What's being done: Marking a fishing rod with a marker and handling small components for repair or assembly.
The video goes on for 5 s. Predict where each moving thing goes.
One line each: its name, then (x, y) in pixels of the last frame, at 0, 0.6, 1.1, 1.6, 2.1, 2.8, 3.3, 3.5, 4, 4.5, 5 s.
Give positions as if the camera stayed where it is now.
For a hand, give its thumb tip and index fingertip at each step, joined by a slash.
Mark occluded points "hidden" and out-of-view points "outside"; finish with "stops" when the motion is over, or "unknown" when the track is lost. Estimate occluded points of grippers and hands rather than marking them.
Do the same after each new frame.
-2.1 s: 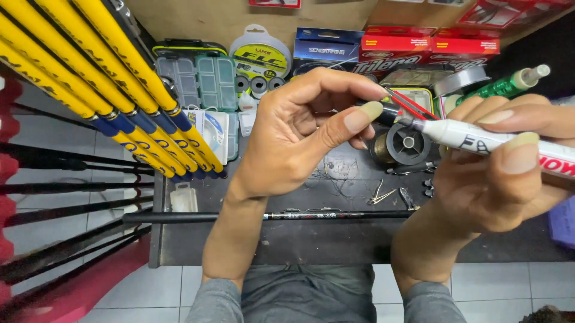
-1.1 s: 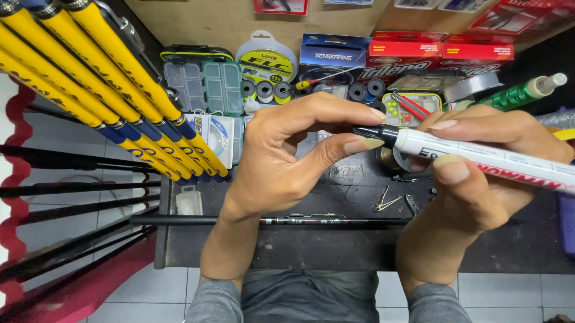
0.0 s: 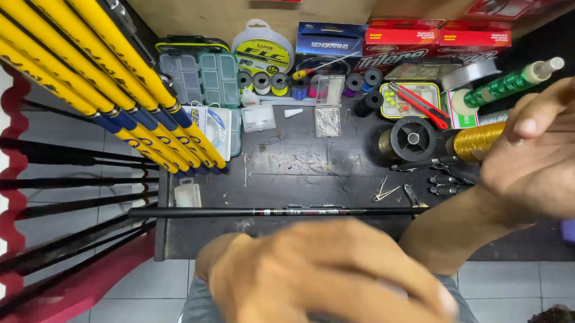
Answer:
white marker with black cap: hidden hidden hidden (567, 94) (560, 133) (491, 189) (393, 195) (399, 199) (405, 197) (477, 146) (442, 129)
right hand: outside (549, 135)/(534, 137) outside/(564, 145) outside outside (471, 179)/(468, 169) (378, 194)/(381, 191) (383, 195)/(386, 192) (381, 195)/(385, 189) (443, 141)/(448, 136) (425, 135)/(435, 133)

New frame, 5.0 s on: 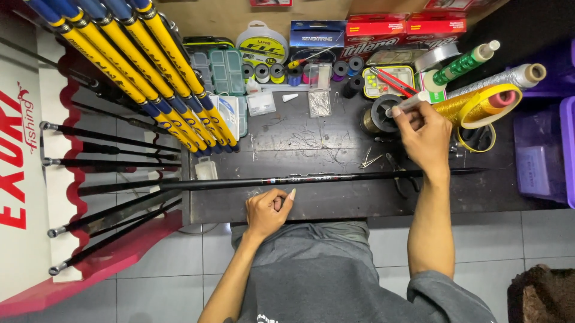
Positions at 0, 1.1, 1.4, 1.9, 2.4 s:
left hand: (292, 196)/(287, 199) (293, 196)/(287, 199) (293, 195)/(288, 199) (302, 271)/(281, 271) (297, 300)/(265, 294)
right hand: (394, 111)/(403, 109) (392, 106)/(399, 102) (390, 108)/(404, 106) (355, 200)/(357, 182) (340, 294)/(348, 291)

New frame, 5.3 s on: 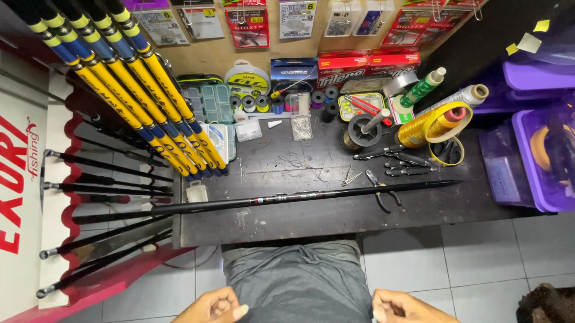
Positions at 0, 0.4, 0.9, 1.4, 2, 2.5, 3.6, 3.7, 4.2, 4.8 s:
right hand: (373, 319)/(385, 317) (349, 234)/(357, 239) (333, 212)/(342, 219) (337, 206)/(344, 219) (341, 204)/(353, 222) (340, 204)/(347, 219) (343, 201)/(348, 213) (343, 201)/(348, 213) (375, 189)/(372, 203) (439, 195)/(437, 199)

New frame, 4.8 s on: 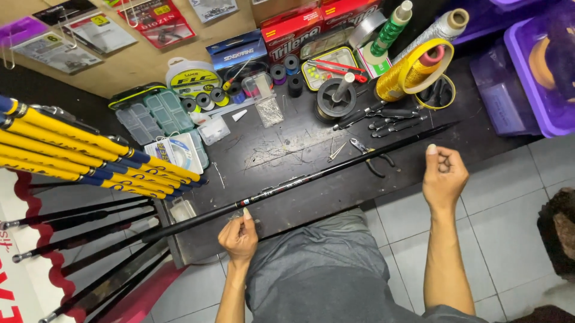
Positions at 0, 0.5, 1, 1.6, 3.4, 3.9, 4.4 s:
black telescopic fishing rod: (304, 180) (304, 180) (301, 179) (312, 168) (303, 174) stops
left hand: (245, 214)/(249, 225) (294, 198)/(284, 191) (306, 184)/(298, 175) (302, 179)/(294, 170) (304, 181)/(296, 172) (302, 177)/(293, 170) (302, 174)/(290, 172)
right hand: (434, 148)/(433, 152) (447, 155)/(447, 157) (438, 161)/(440, 159) (379, 155)/(382, 147) unknown

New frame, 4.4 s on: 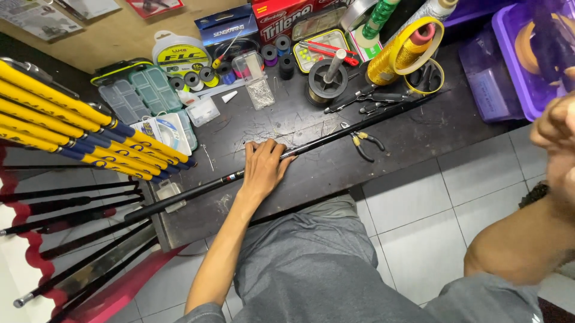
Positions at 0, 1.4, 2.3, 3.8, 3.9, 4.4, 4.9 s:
black telescopic fishing rod: (292, 153) (273, 155) (273, 155) (273, 155) (273, 155) (290, 149) (295, 146)
left hand: (294, 155)/(282, 153) (269, 182)/(264, 190) (265, 183)/(265, 192) (267, 184)/(265, 192) (269, 183)/(266, 191) (305, 155)/(295, 142) (304, 148)/(296, 143)
right hand: (564, 109)/(565, 76) outside (138, 156)/(154, 155) (237, 142)/(235, 139) (256, 139)/(254, 137) (370, 148)/(368, 150) (444, 130)/(444, 129)

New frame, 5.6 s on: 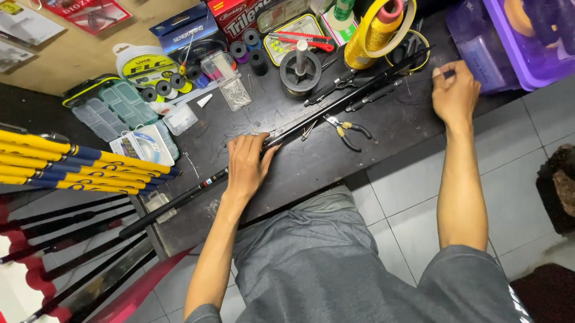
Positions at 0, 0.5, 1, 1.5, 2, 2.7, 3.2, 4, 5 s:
black telescopic fishing rod: (277, 141) (276, 141) (275, 142) (273, 143) (273, 144) (270, 143) (269, 144) (246, 158) (246, 158)
left hand: (277, 147)/(267, 135) (277, 148)/(268, 136) (277, 148)/(268, 137) (277, 150)/(268, 138) (276, 149)/(266, 139) (274, 148)/(264, 137) (276, 149)/(262, 136) (284, 129)/(282, 113) (216, 175)/(223, 170)
right hand: (438, 72)/(442, 73) (411, 107)/(417, 98) (395, 116)/(401, 110) (391, 121)/(394, 126) (426, 123)/(425, 127) (429, 119)/(432, 118) (447, 110)/(455, 106) (348, 84)/(356, 67) (353, 35)/(350, 27)

